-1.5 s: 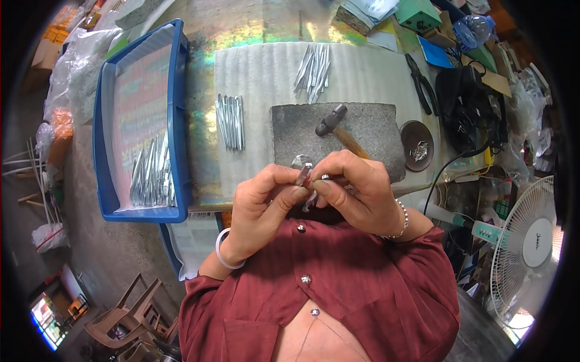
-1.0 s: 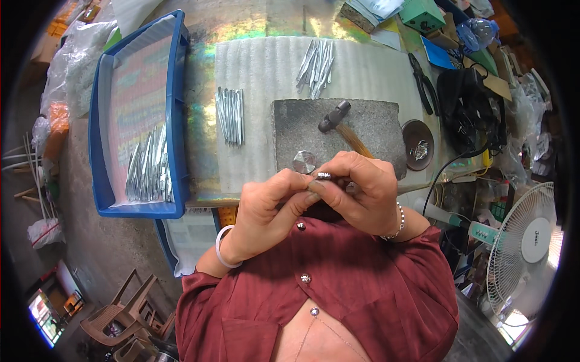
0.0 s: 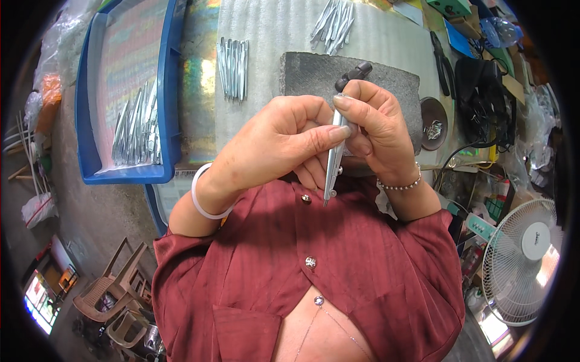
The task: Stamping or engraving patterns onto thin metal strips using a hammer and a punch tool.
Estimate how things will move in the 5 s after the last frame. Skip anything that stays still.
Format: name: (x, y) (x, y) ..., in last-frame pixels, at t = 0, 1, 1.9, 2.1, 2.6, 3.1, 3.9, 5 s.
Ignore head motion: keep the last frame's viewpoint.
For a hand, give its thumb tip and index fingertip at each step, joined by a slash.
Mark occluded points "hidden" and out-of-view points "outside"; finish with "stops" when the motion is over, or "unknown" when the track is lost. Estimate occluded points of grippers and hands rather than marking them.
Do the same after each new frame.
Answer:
pointed metal strip with screw fittings: (337, 156) (342, 153) (337, 151) (336, 151) (333, 144) (404, 34) (400, 33) (400, 33)
thin silver metal strip: (332, 156) (337, 151) (333, 149) (332, 149) (329, 142) (269, 107) (309, 146) (299, 146)
left hand: (344, 128)/(335, 141) (353, 131)/(341, 138) (348, 126)/(336, 135) (347, 125)/(335, 134) (344, 115)/(331, 129) (269, 102)/(272, 99) (308, 162)/(303, 155) (302, 159)/(306, 152)
right hand: (344, 98)/(349, 114) (364, 99)/(363, 115) (355, 98)/(356, 113) (352, 98)/(353, 113) (348, 89)/(351, 106) (403, 5)/(401, 12) (312, 130)/(307, 129) (292, 116)/(298, 124)

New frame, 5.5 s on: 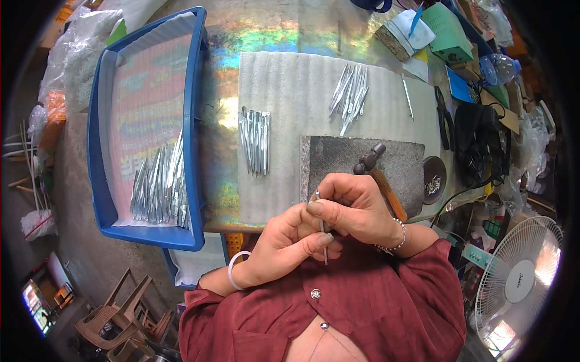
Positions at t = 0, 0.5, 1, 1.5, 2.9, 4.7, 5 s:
pointed metal strip with screw fittings: (407, 95) (407, 95) (407, 95) (407, 95) hidden (357, 225) (362, 230)
thin silver metal strip: (323, 227) (320, 228) (319, 235) (325, 238) (313, 214) (357, 242) (367, 246)
left hand: (324, 236)/(327, 227) (323, 236)/(323, 228) (322, 241)/(323, 235) (324, 247)/(325, 241) (311, 215)/(320, 194) (366, 217)/(362, 217) (382, 224)/(375, 226)

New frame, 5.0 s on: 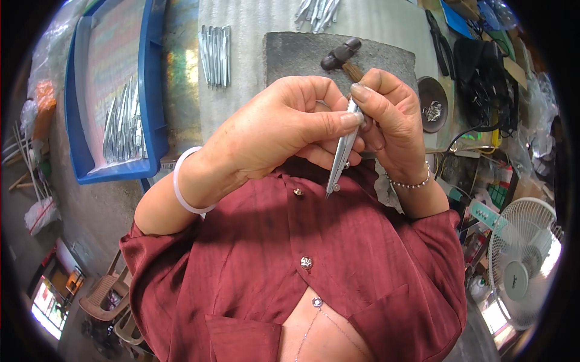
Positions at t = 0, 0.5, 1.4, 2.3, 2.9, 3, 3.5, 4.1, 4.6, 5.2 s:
wooden-handled hammer: (352, 70) (352, 70) (352, 70) (352, 70) (352, 70) (352, 70) (352, 70) (352, 70) (377, 82) (442, 87)
pointed metal strip with screw fittings: (345, 148) (358, 146) (360, 152) (358, 142) (357, 141) (356, 140) (379, 85) (393, 42) (399, 20) (399, 20)
thin silver metal strip: (341, 148) (354, 144) (357, 149) (355, 137) (353, 136) (352, 135) (296, 95) (228, 56) hidden hidden
thin silver metal strip: hidden hidden hidden hidden hidden hidden hidden hidden (303, 11) (255, 42)
left hand: (358, 112)/(351, 120) (367, 102)/(365, 114) (386, 124)/(362, 129) (388, 117)/(364, 120) (391, 117)/(361, 120) (390, 115)/(360, 119) (312, 60)/(297, 70) (239, 26)/(225, 29) (298, 7)/(290, 8) (239, 47)/(232, 50)
right hand: (360, 87)/(362, 102) (379, 87)/(377, 103) (391, 96)/(386, 111) (392, 93)/(386, 102) (392, 95)/(385, 104) (390, 94)/(383, 104) (422, 43)/(408, 50) (401, 32)/(404, 23) (377, 110)/(378, 85) (433, 105)/(437, 101)

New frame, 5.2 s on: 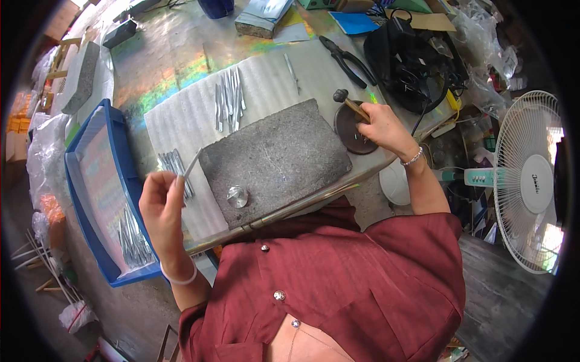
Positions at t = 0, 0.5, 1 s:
wooden-handled hammer: (355, 107) (349, 120) (368, 91)
thin silver metal strip: (188, 169) (211, 223) (222, 222)
left hand: (180, 178)/(177, 181) (210, 228)/(203, 225) (228, 222)/(225, 219)
right hand: (362, 124)/(366, 117) (360, 135)/(365, 129) (367, 109)/(368, 109)

